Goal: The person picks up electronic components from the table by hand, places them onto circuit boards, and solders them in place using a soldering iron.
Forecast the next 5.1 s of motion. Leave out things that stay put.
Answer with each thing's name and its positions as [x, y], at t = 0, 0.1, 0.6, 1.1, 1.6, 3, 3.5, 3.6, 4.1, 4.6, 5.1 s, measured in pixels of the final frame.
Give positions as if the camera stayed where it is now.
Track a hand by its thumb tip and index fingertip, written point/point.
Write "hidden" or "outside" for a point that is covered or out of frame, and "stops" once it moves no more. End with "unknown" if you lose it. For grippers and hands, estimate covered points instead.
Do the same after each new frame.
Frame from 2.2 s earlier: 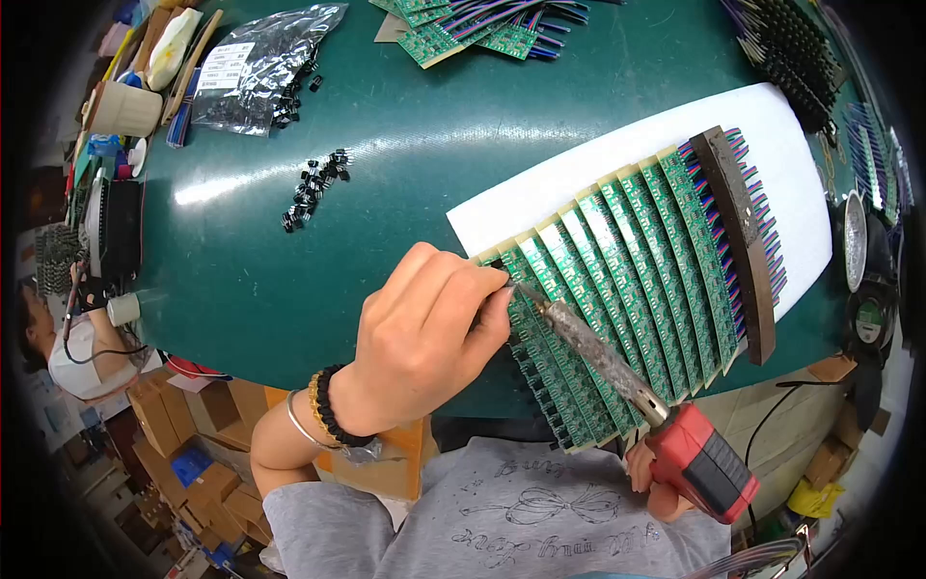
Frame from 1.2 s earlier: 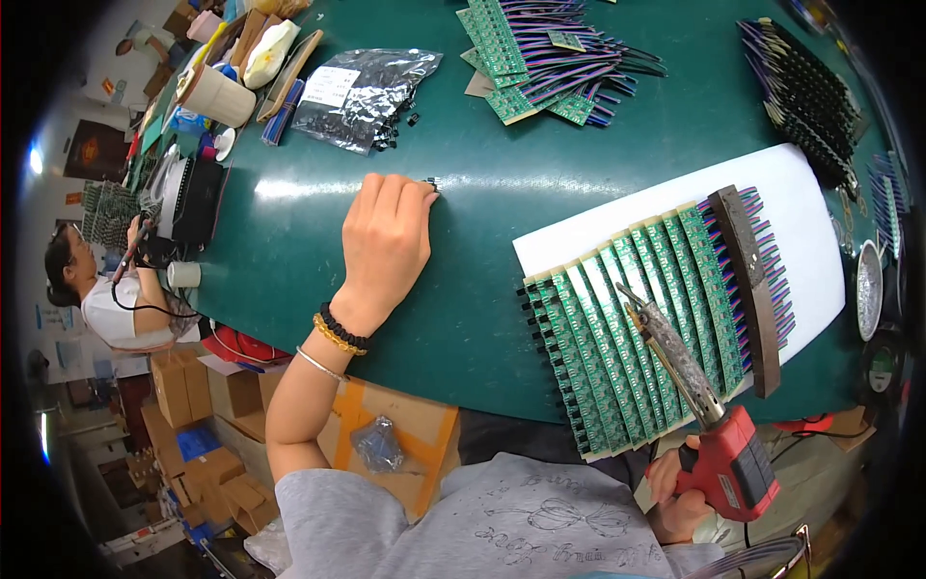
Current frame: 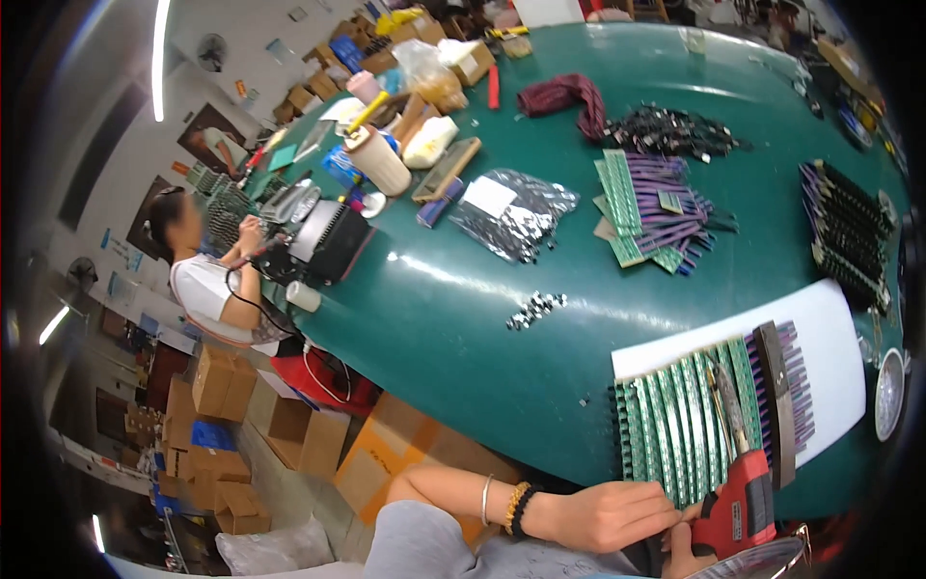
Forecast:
red soldering gun: [744, 466] [744, 465] [736, 467] [735, 481] [723, 530] [706, 547] [744, 505] [755, 493] [765, 443] [786, 458] [777, 511]
left hand: [645, 530]/[673, 507] [643, 533]/[670, 510] [640, 531]/[676, 505] [632, 539]/[656, 522] [615, 415]/[621, 407] [616, 414]/[621, 406] [554, 399]/[553, 378] [580, 397]/[576, 373] [597, 380]/[591, 379] [676, 543]/[670, 531] [678, 569]/[676, 555]
right hand: [658, 529]/[672, 510] [657, 530]/[661, 522] [651, 530]/[667, 504] [667, 535]/[711, 495] outside/[671, 553] outside/[661, 578] [708, 576]/[721, 507] [724, 559]/[732, 504] [656, 465]/[655, 431] [715, 500]/[723, 476] [696, 544]/[733, 505]

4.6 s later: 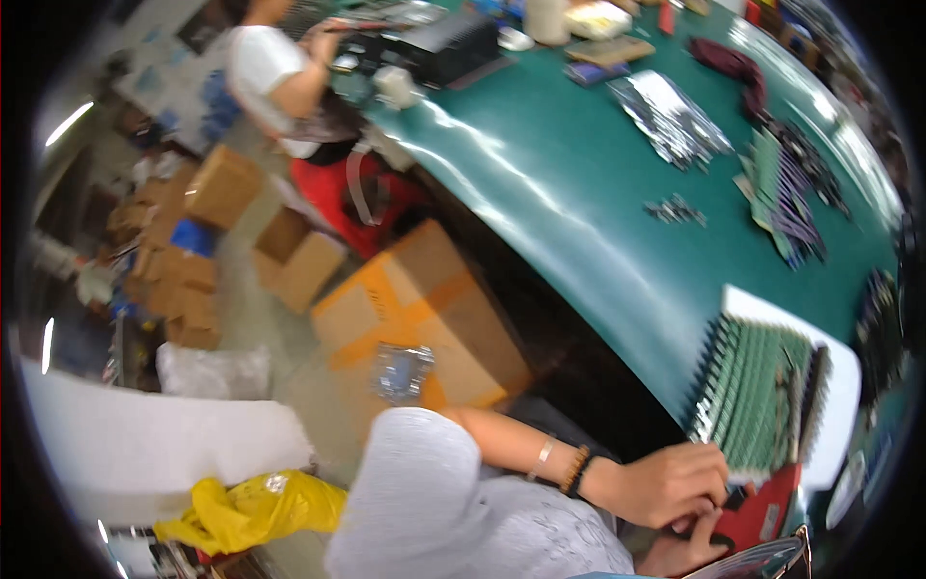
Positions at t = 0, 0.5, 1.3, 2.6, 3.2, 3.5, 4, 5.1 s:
red soldering gun: [777, 488] [797, 515] [756, 536] [738, 541] [694, 558] [676, 546] [677, 539] [687, 549]
left hand: [702, 515]/[709, 499] [708, 541]/[712, 525] [677, 533]/[700, 529] [708, 365]/[714, 358] stops
right hand: [711, 494]/[719, 477] [706, 526]/[746, 501] [684, 540]/[733, 528] outside/[718, 523] outside/[691, 538] outside [651, 574]/[637, 567] outside/[654, 545]

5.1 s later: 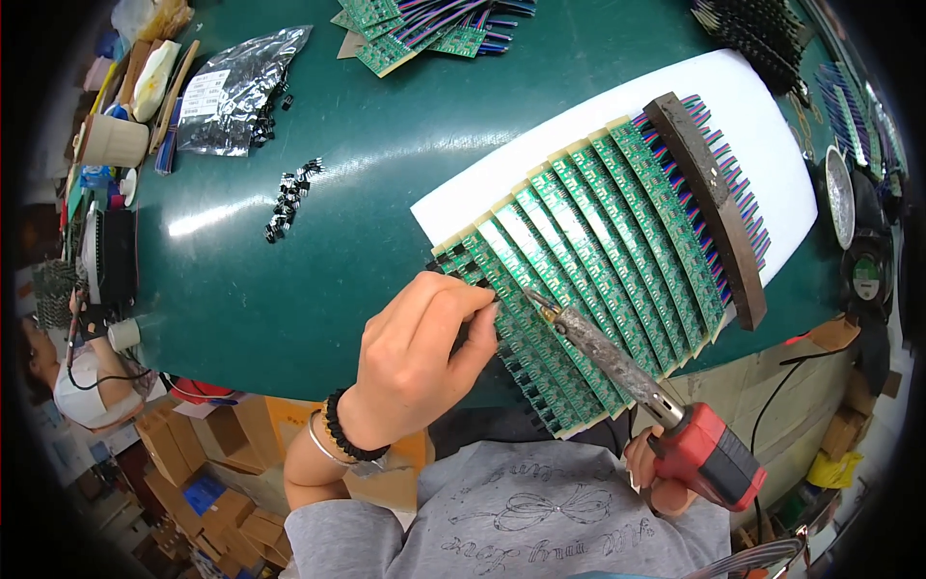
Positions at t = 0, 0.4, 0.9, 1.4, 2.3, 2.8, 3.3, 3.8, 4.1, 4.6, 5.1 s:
red soldering gun: [680, 426] [704, 398] [704, 381] [711, 382] [697, 345] [686, 428] [681, 430] [676, 431] [665, 432] [672, 428] [691, 391]
left hand: [480, 309]/[479, 300] [441, 287]/[425, 274] [318, 169]/[310, 163] [402, 320]/[417, 315] [561, 464]/[589, 443] [489, 322]/[492, 316] [489, 325]/[492, 317] [487, 325]/[486, 318] [488, 323]/[492, 317] [485, 321]/[488, 315] [324, 209]/[318, 195]
right hand: [694, 487]/[641, 445] [698, 484]/[669, 393] [694, 466]/[675, 383] [648, 457]/[673, 379] [617, 429]/[644, 376] [692, 511]/[664, 433] unknown

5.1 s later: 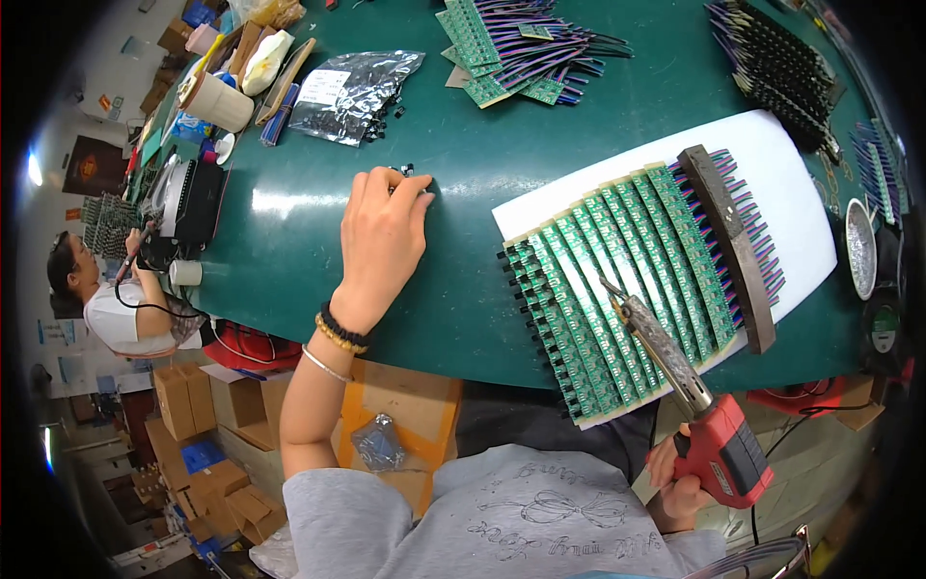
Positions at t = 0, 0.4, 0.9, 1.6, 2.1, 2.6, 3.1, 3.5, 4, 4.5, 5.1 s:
red soldering gun: [705, 415] [710, 408] [700, 390] [684, 391] [715, 447] [673, 460] [680, 463] [675, 460] [676, 468] [876, 411] [855, 365]
small black component: [430, 188] hidden hidden hidden [556, 316] [558, 315] [558, 316] [558, 317] [556, 315] [539, 310] hidden
left hand: [421, 200]/[419, 187] [498, 321]/[512, 314] [594, 470]/[621, 440] [569, 461]/[597, 436] [541, 324]/[543, 314] [541, 324]/[543, 315] [542, 323]/[545, 315] [541, 324]/[545, 316] [544, 320]/[548, 313] [523, 318]/[525, 311] [416, 210]/[409, 197]
right hand: [696, 494]/[686, 413] [655, 472]/[679, 407] [615, 462]/[656, 400] [609, 459]/[620, 428] [666, 545]/[671, 439] [631, 540]/[651, 486] [644, 531]/[649, 508] [631, 538]/[653, 489] [643, 530]/[641, 507] [838, 424]/[828, 408] [827, 419]/[835, 377]

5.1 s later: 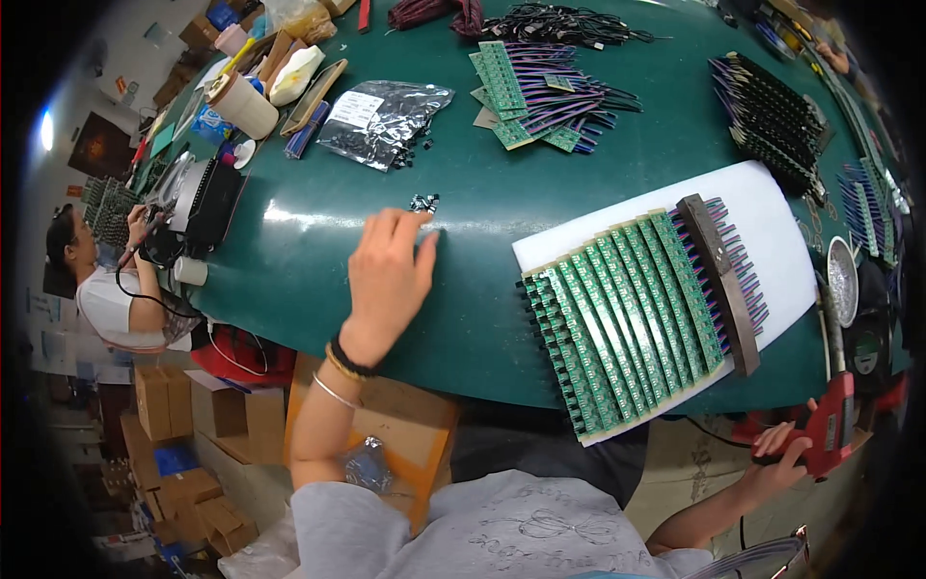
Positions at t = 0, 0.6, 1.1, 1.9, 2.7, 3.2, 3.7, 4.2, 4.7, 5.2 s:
red soldering gun: [836, 388] [798, 428] [723, 391] [700, 419] [662, 483] [669, 489] [678, 501] [709, 458] [704, 446] [701, 429]
left hand: [434, 237]/[429, 224] [440, 234]/[450, 230] [624, 469]/[645, 456] [558, 397]/[568, 386] [550, 359]/[558, 351] [549, 360]/[557, 352] [552, 360]/[559, 352] [524, 327]/[521, 316] [432, 199]/[427, 190] [456, 249]/[463, 241]
right hand: [811, 438]/[817, 402] [755, 501]/[765, 429] [634, 466]/[680, 406] [636, 484]/[660, 428] [636, 562]/[646, 511] [645, 553]/[643, 529] [662, 568]/[640, 535] [696, 528]/[684, 457] [690, 514]/[682, 450] [663, 491]/[668, 425]

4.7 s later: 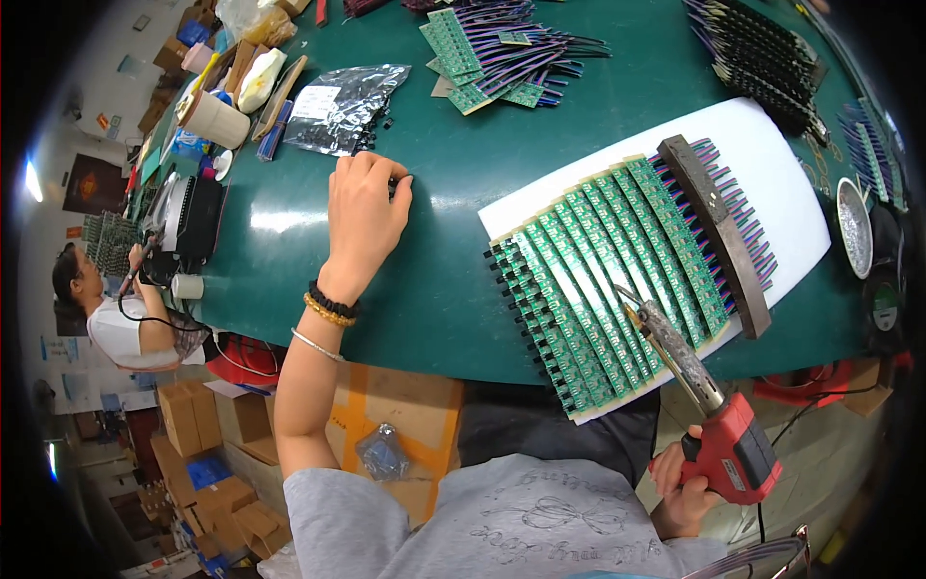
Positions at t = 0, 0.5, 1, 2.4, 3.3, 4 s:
red soldering gun: [718, 414] [710, 398] [693, 392] [690, 471] [679, 466] [702, 456]
left hand: [403, 180]/[396, 171] [426, 226]/[431, 217] [612, 473]/[616, 452] [547, 345]/[552, 337] stops
right hand: [705, 491]/[695, 419] [670, 470]/[675, 394] [615, 456]/[652, 390] [686, 538]/[654, 521] [632, 543]/[662, 487] [666, 524]/[660, 497]

